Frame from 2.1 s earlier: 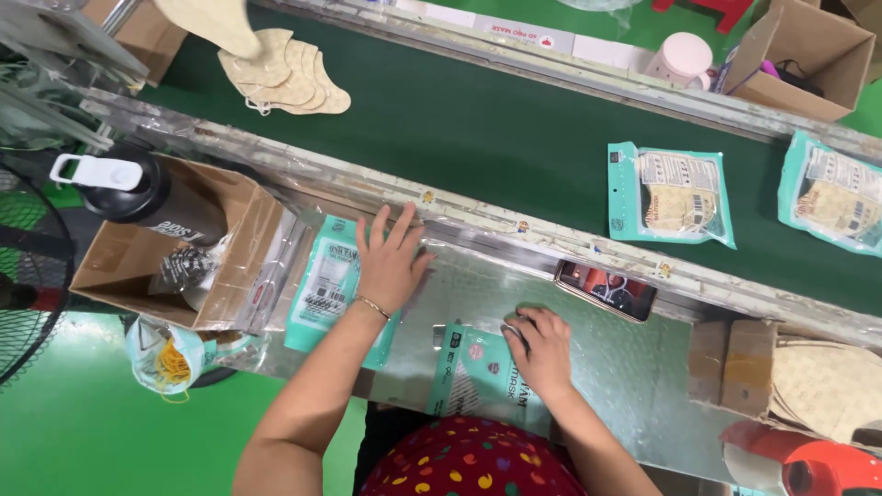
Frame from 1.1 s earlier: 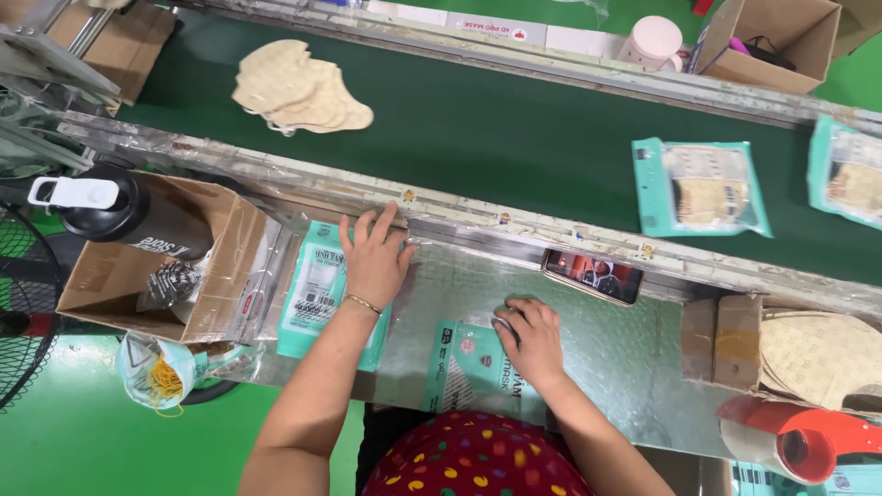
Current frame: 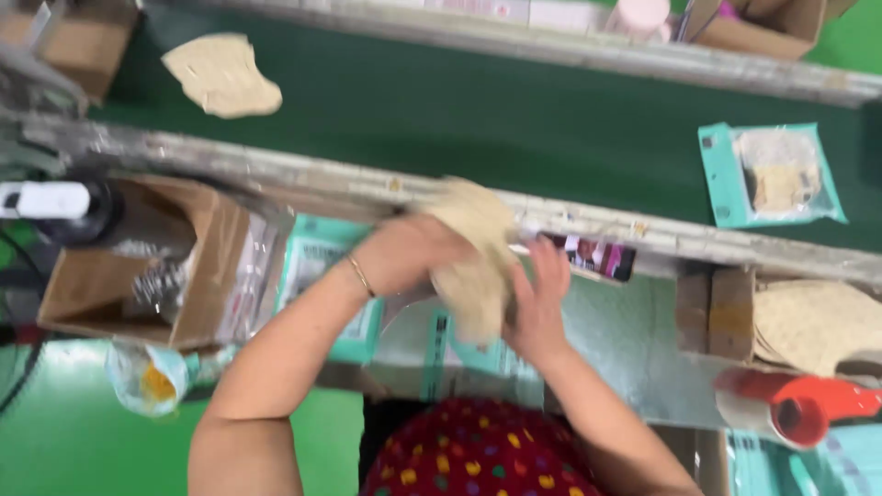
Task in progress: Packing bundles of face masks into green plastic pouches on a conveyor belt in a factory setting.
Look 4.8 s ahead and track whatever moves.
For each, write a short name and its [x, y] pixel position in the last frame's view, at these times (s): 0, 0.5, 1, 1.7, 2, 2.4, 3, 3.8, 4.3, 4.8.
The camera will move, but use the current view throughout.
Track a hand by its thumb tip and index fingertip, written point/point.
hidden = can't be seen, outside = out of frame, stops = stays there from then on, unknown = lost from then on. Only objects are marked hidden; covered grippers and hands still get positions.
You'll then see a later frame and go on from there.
bundle of beige face masks: [471, 255] [493, 325] [473, 351] [494, 344] [517, 307] [488, 321] [444, 368] [452, 387] [447, 368] [805, 158]
green plastic pouch: [325, 282] [325, 282] [325, 282] [349, 296] [409, 325] [439, 356] [440, 361] [446, 385] [441, 369] [797, 149]
left hand: [440, 258]/[465, 249] [479, 356]/[471, 276] [457, 340]/[471, 290] [391, 275]/[383, 263] [442, 341]/[457, 329] [432, 288]/[428, 284] [446, 306]/[434, 300] [461, 341]/[452, 334] [438, 314]/[431, 298] [466, 314]/[464, 281]
right hand: [488, 307]/[514, 267] [486, 347]/[522, 287] [481, 348]/[494, 291] [486, 344]/[479, 314] [490, 318]/[489, 302] [489, 331]/[481, 309] [485, 349]/[483, 335] [475, 342]/[478, 328] [502, 328]/[503, 325] [491, 308]/[493, 296]

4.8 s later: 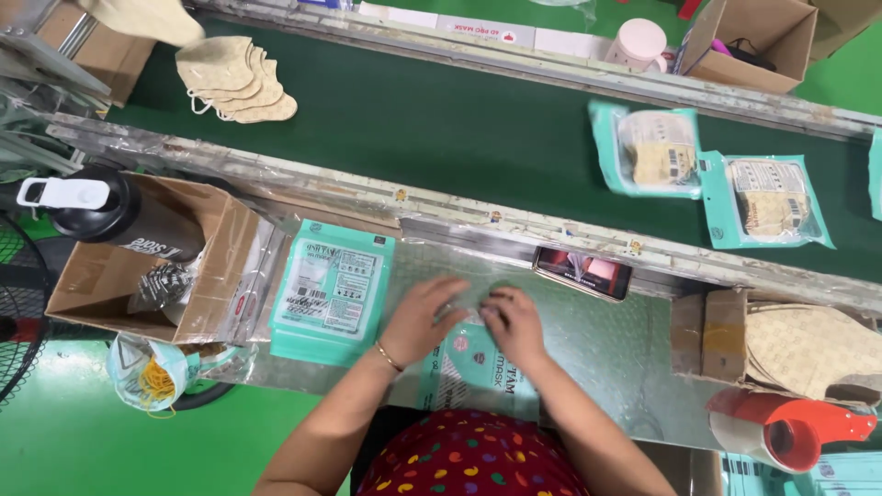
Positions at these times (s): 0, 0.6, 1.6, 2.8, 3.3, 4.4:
bundle of beige face masks: [234, 80] [234, 80] [484, 261] [492, 310] [481, 327] [484, 315]
green plastic pouch: [332, 289] [332, 289] [332, 289] [326, 286] [328, 289] [435, 327]
left hand: [463, 314]/[462, 281] [444, 296]/[445, 273] [443, 287]/[466, 270] [350, 245]/[338, 238] [346, 247]/[331, 240] [429, 293]/[425, 289]
right hand: [487, 312]/[489, 301] [475, 317]/[478, 308] [491, 304]/[502, 271] [481, 334]/[486, 305] [479, 342]/[487, 308] [463, 342]/[461, 313]

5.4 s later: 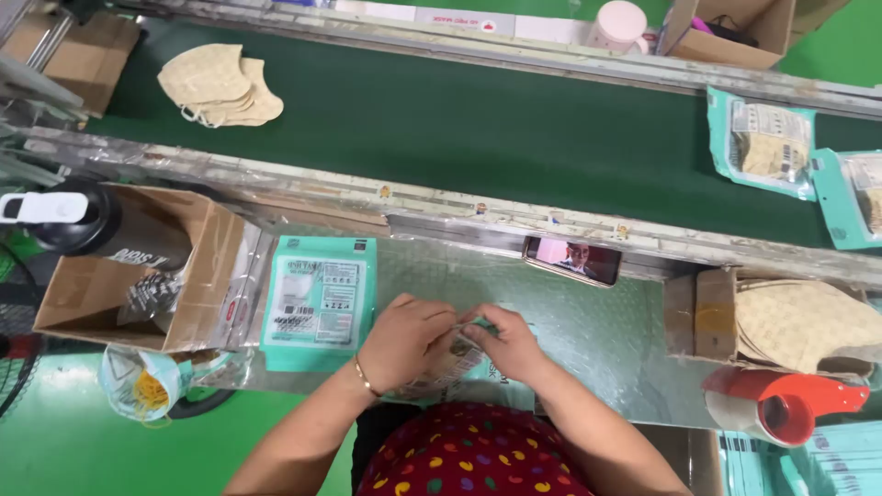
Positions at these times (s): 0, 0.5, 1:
green plastic pouch: [438, 358] [439, 356] [447, 341]

